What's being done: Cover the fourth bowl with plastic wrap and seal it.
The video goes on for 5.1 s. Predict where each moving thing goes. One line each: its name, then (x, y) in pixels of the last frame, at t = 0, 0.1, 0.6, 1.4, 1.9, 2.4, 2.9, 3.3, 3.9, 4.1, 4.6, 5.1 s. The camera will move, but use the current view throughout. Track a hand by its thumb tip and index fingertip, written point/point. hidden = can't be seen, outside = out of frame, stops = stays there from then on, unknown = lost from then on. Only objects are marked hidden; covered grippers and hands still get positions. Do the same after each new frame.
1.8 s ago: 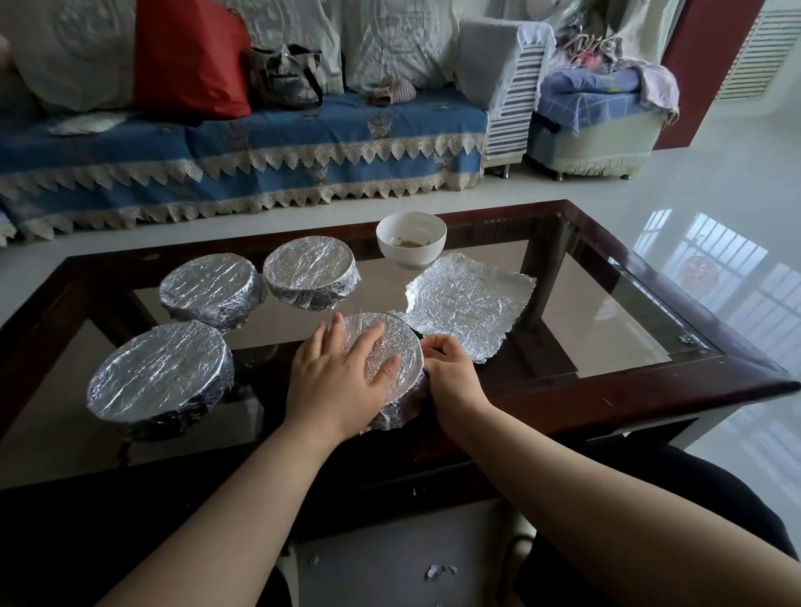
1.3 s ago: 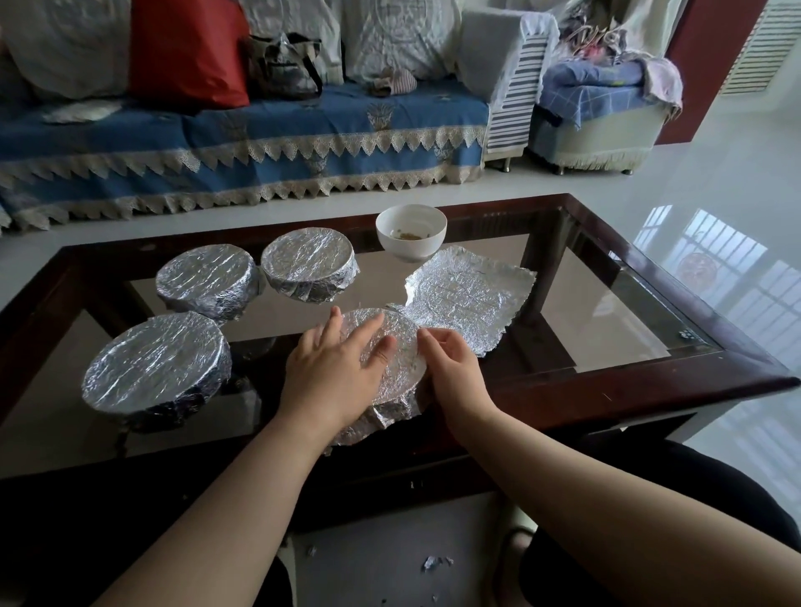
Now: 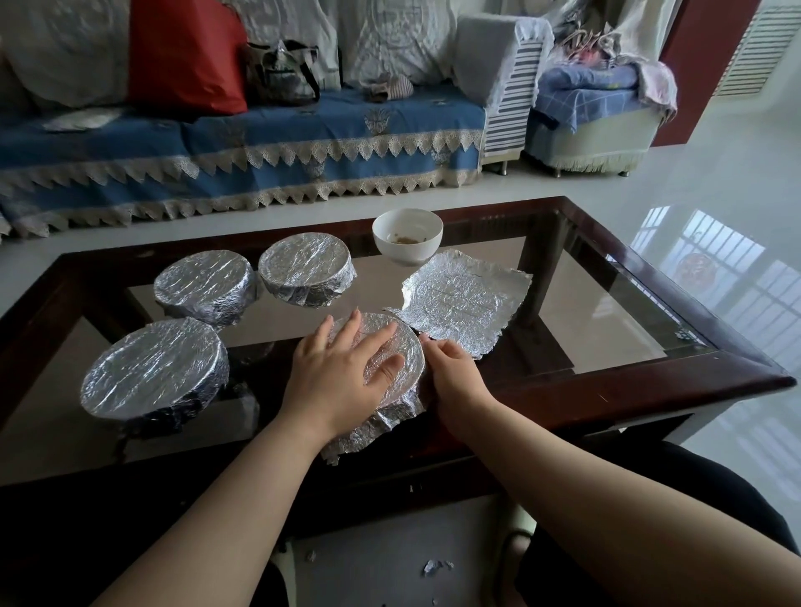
left hand: (398, 360)/(395, 317) (399, 359)/(394, 317) (400, 358)/(393, 316) (377, 328)/(371, 298) (379, 337)/(358, 305) (377, 337)/(355, 306) (376, 334)/(350, 307) (383, 332)/(348, 312) (409, 359)/(401, 318) (407, 357)/(400, 318) stops
right hand: (417, 335)/(420, 355) (415, 335)/(419, 356) (407, 343)/(409, 346) (424, 337)/(421, 348) (427, 335)/(429, 357) (415, 342)/(416, 343) (418, 370)/(419, 353) (422, 338)/(421, 332) (433, 340)/(430, 354) (436, 337)/(434, 362) (429, 341)/(430, 361) (418, 362)/(422, 352)

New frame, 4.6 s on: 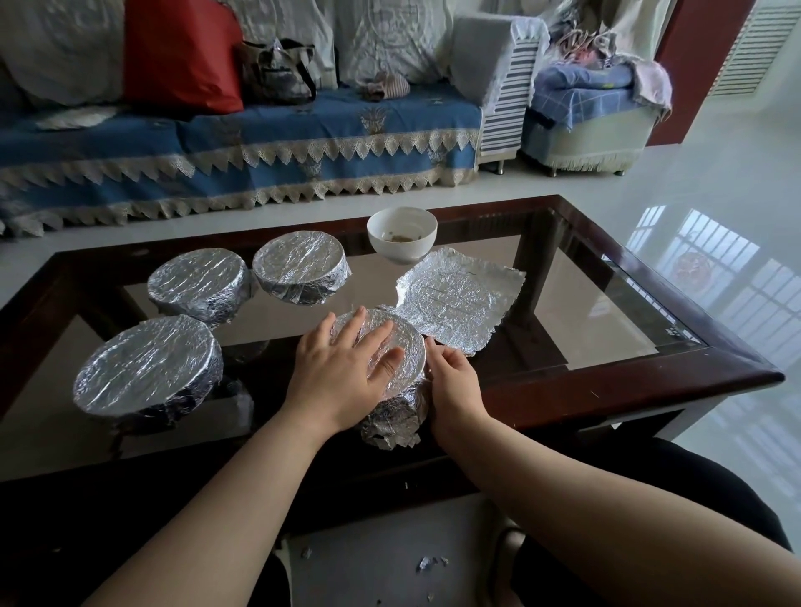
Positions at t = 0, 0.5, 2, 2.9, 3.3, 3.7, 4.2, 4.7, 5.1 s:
left hand: (399, 352)/(391, 313) (400, 350)/(389, 312) (393, 346)/(382, 305) (392, 344)/(378, 304) (387, 337)/(369, 304) (389, 334)/(356, 298) (388, 337)/(355, 312) (384, 338)/(355, 317) (384, 338)/(356, 320)
right hand: (422, 337)/(423, 357) (411, 359)/(415, 349) (420, 331)/(425, 356) (410, 347)/(420, 347) (442, 317)/(420, 332) (423, 328)/(422, 348) (426, 331)/(434, 356) (416, 332)/(415, 349) (399, 356)/(413, 347)

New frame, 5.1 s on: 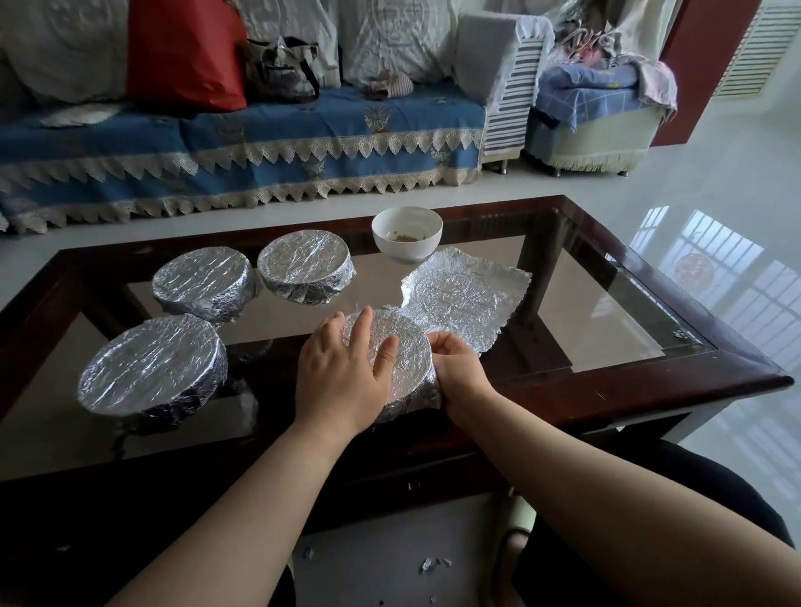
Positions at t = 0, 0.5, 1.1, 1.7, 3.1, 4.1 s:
left hand: (390, 339)/(361, 320) (391, 320)/(353, 304) (405, 343)/(394, 306) (403, 338)/(384, 306) (399, 334)/(375, 308) (395, 338)/(351, 310)
right hand: (404, 357)/(419, 348) (454, 329)/(437, 323) (434, 336)/(431, 360) (430, 332)/(427, 357) (421, 336)/(420, 341) (433, 319)/(442, 354)

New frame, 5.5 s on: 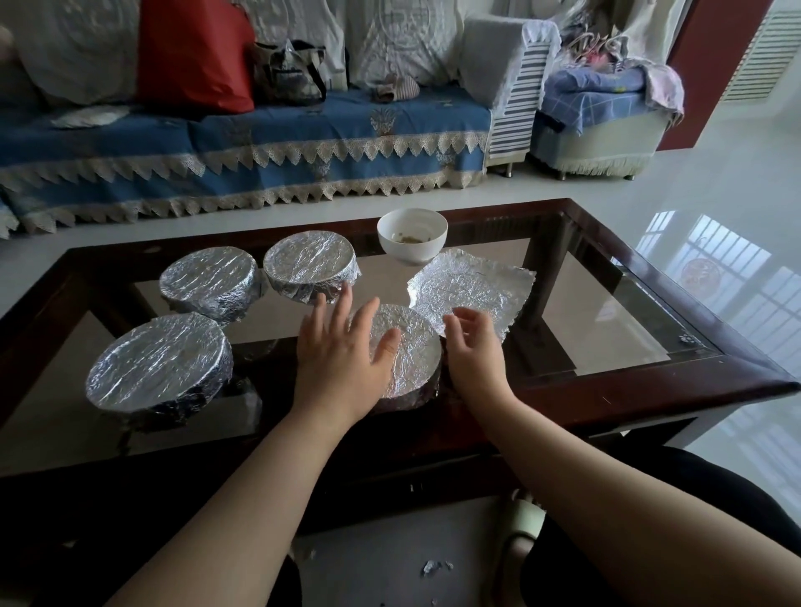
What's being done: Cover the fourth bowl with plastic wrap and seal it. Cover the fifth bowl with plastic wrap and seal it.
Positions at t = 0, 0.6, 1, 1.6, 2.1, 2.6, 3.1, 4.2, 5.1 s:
foil-covered bowl: (392, 355) (392, 354) (390, 353) (379, 356) (371, 342) (372, 320) (387, 292) (393, 271) (415, 249)
white bowl with food: (412, 235) (412, 235) (412, 235) (412, 235) (412, 235) (412, 235) (412, 235) (480, 210) (416, 336)
aluminum foil sheet: (469, 295) (469, 295) (469, 295) (469, 295) (469, 295) (466, 290) (571, 280) stops
left hand: (399, 329)/(375, 294) (403, 338)/(389, 312) (404, 333)/(385, 309) (318, 311)/(341, 331) (316, 331)/(354, 346) (313, 321)/(350, 336) (322, 304)/(371, 320) (349, 290)/(382, 304) (365, 316)/(390, 331)
right hand: (447, 318)/(449, 313) (428, 332)/(424, 341) (428, 344)/(427, 335) (445, 338)/(441, 384) (449, 340)/(417, 378) (430, 350)/(443, 308) (458, 261)/(468, 273) (488, 231)/(493, 235) (447, 344)/(446, 339)

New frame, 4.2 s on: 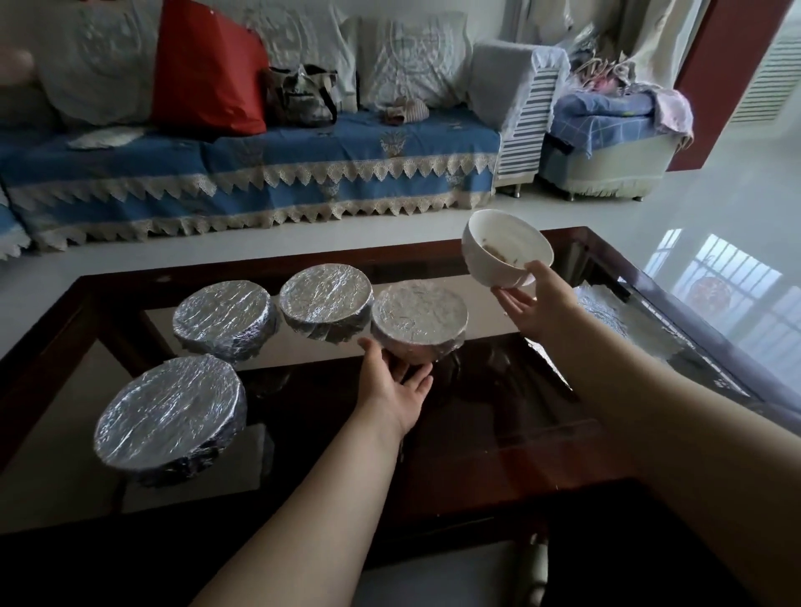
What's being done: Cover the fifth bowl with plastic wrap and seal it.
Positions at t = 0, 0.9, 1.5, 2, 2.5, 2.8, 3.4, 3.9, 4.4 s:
foil-covered bowl: (419, 320) (442, 300) stops
white bowl with food: (506, 250) (442, 386) (446, 398) (452, 406) (452, 432) hidden hidden hidden hidden
aluminum foil sheet: (619, 322) (619, 322) (606, 338) (592, 344) (460, 367) (452, 407) (471, 409) (473, 409) (457, 399)
left hand: (368, 331)/(401, 343) (384, 358)/(410, 373) (389, 376)/(405, 363) (399, 363)/(414, 380) (352, 325)/(375, 354) (405, 380)/(355, 353) (419, 394)/(364, 352) (383, 331)/(331, 303) (438, 380)/(437, 331)
right hand: (512, 270)/(516, 274) (473, 392)/(471, 387) (520, 372)/(554, 329) (564, 368)/(558, 371) (487, 410)/(472, 390) (470, 459)/(464, 416) (496, 396)/(505, 384) (516, 339)/(539, 339) (453, 375)/(445, 332)

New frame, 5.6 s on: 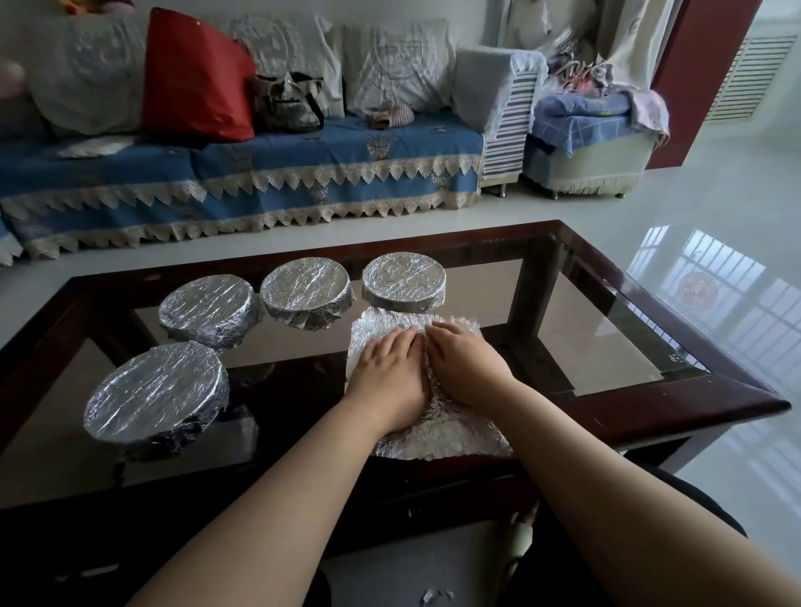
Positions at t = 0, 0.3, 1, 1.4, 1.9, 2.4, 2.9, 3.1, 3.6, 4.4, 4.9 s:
left hand: (419, 365)/(421, 323) (421, 369)/(420, 323) (396, 340)/(400, 327) (425, 360)/(421, 328) (422, 357)/(419, 326) (426, 361)/(411, 330) (467, 439)/(446, 342) (469, 434)/(440, 334) (460, 401)/(438, 336) (460, 397)/(453, 349) (464, 398)/(457, 347)
right hand: (430, 338)/(424, 322) (431, 341)/(425, 329) (435, 342)/(426, 325) (431, 332)/(429, 315) (424, 430)/(427, 368) (446, 374)/(443, 347) (453, 374)/(438, 360) (449, 372)/(434, 357) (448, 356)/(464, 346) (455, 357)/(451, 362) (456, 352)/(451, 372)

